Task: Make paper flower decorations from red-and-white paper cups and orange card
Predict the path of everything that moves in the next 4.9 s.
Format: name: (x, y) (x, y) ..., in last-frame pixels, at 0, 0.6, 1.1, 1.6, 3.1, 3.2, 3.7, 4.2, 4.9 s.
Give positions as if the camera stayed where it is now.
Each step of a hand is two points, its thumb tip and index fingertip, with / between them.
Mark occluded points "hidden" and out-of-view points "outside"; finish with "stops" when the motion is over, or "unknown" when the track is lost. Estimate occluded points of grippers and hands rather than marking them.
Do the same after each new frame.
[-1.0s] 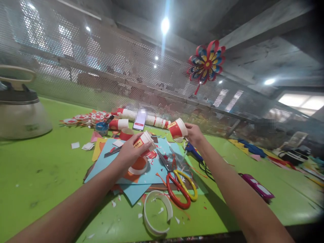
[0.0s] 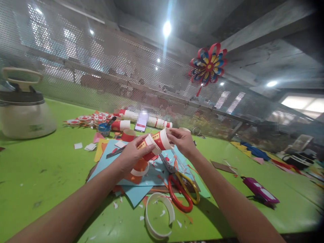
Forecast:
red-and-white cut paper cup: (146, 146) (150, 150) (147, 145) (146, 144) (184, 130) (184, 131) (182, 130) (180, 134) (181, 135)
red-and-white cut paper cup: (162, 140) (158, 149) (153, 143) (153, 141) hidden hidden hidden hidden hidden
left hand: (155, 144)/(153, 136) (158, 149)/(158, 141) (153, 142)/(153, 139) (151, 142)/(151, 140) (157, 156)/(160, 152) (157, 157)/(160, 154) (157, 158)/(160, 156) stops
right hand: (167, 135)/(165, 130) (157, 145)/(154, 149) (148, 154)/(148, 148) (151, 148)/(151, 136) (186, 124)/(189, 122) (186, 124)/(188, 123) (183, 124)/(185, 122) (181, 129)/(183, 127) (174, 128)/(177, 124)

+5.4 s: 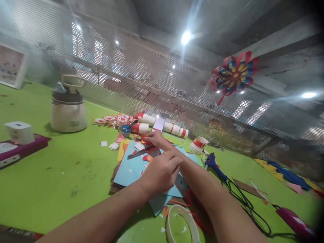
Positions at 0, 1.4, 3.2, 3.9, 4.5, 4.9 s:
scissors with red and yellow handles: (195, 206) (195, 206) (197, 184) (211, 184) (205, 187) (203, 187)
red paper cup strip with gold emblem: (146, 138) (182, 149) (190, 143) (181, 144) (186, 160) (184, 161)
left hand: (179, 165)/(183, 165) (177, 154)/(177, 156) (178, 152)/(179, 150) (173, 143)/(174, 144) (183, 157)/(182, 162) (183, 157)/(182, 162)
right hand: (145, 136)/(145, 135) (181, 153)/(176, 151) (206, 203)/(197, 183) (223, 197)/(205, 188) (214, 202)/(201, 193) (209, 203)/(200, 195)

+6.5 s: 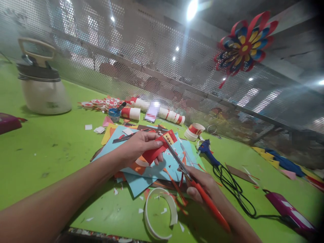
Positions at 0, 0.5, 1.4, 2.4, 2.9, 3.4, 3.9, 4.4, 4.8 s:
scissors with red and yellow handles: (188, 176) (187, 177) (197, 166) (193, 167) (193, 169) (190, 168) (201, 163) (198, 164) (203, 164)
red paper cup strip with gold emblem: (159, 146) (158, 148) (135, 121) (161, 128) (135, 119) (151, 129) (166, 140) (171, 131) (174, 123)
left hand: (164, 144)/(165, 149) (165, 144)/(164, 149) (139, 120)/(138, 118) (162, 128)/(160, 130) (137, 118)/(138, 116) unknown
right hand: (188, 190)/(177, 174) (182, 184)/(177, 179) (188, 170)/(188, 160) (189, 171)/(187, 162) (189, 171)/(186, 163) (189, 173)/(186, 165) (196, 166)/(194, 158) stops

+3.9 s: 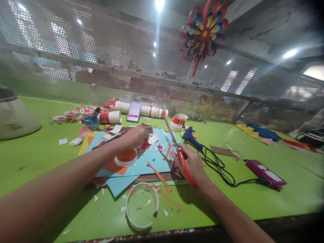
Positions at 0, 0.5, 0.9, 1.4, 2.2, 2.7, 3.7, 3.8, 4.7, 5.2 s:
scissors with red and yellow handles: (179, 151) (176, 151) (178, 151) (174, 156) (174, 157) (174, 157) (172, 157) (172, 157) (174, 157) (169, 162)
red paper cup strip with gold emblem: (147, 136) (145, 126) (141, 118) (146, 125) (147, 128) (147, 128) (146, 129) (146, 129) (140, 125) (143, 126)
left hand: (146, 142)/(150, 142) (139, 126)/(139, 125) (134, 121)/(134, 115) (143, 129)/(140, 123) (145, 133)/(146, 123) (145, 133)/(146, 123) (143, 133)/(145, 124) (143, 133)/(145, 124) (139, 128)/(139, 123) (140, 127)/(141, 126)
right hand: (175, 154)/(173, 147) (173, 157)/(171, 148) (171, 156)/(170, 148) (169, 162)/(167, 159) (171, 162)/(165, 160) (170, 163)/(166, 161) (170, 162)/(163, 155) (170, 162)/(163, 156) (170, 160)/(164, 159) (163, 169)/(159, 164)

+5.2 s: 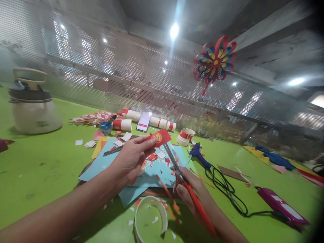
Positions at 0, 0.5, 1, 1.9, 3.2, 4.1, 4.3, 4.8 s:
scissors with red and yellow handles: (181, 177) (181, 177) (182, 176) (181, 177) (182, 174) (182, 174) (181, 174) (191, 171)
red paper cup strip with gold emblem: (160, 138) (163, 143) (162, 144) (161, 145) (156, 146) (158, 143) (155, 143) (144, 143)
left hand: (158, 139)/(158, 138) (162, 146)/(163, 145) (162, 146)/(163, 145) (161, 146)/(163, 145) (155, 144)/(155, 146) (154, 143)/(153, 145) (152, 143)/(151, 145) (146, 144)/(146, 140)
right hand: (176, 183)/(171, 178) (179, 183)/(170, 175) (179, 184)/(170, 172) (179, 183)/(171, 170) (178, 174)/(173, 174) (178, 177)/(172, 172) (178, 177)/(172, 170) (185, 169)/(179, 168)

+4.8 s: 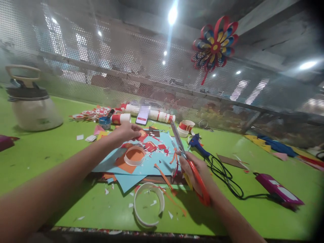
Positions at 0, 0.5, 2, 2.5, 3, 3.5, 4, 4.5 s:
scissors with red and yellow handles: (186, 159) (186, 157) (178, 159) (177, 172) stops
red paper cup strip with gold emblem: (142, 135) (152, 133) (139, 128) (130, 139) (132, 139) (133, 138) (130, 136) (126, 134)
small red paper scrap: (150, 146) (150, 146) (150, 146) (150, 146) (149, 144) (152, 136) (135, 138) (136, 132)
left hand: (144, 136)/(144, 132) (155, 135)/(153, 136) (143, 126)/(144, 126) (133, 131)/(131, 131) (135, 134)/(134, 135) (135, 137)/(135, 138) (133, 140)/(134, 139) (128, 131)/(131, 134)
right hand: (180, 156)/(176, 157) (180, 158)/(177, 156) (179, 164)/(179, 157) (163, 155)/(160, 148) (151, 147)/(147, 146) (151, 132)/(153, 136) (133, 136)/(134, 136) (133, 132)/(134, 131)

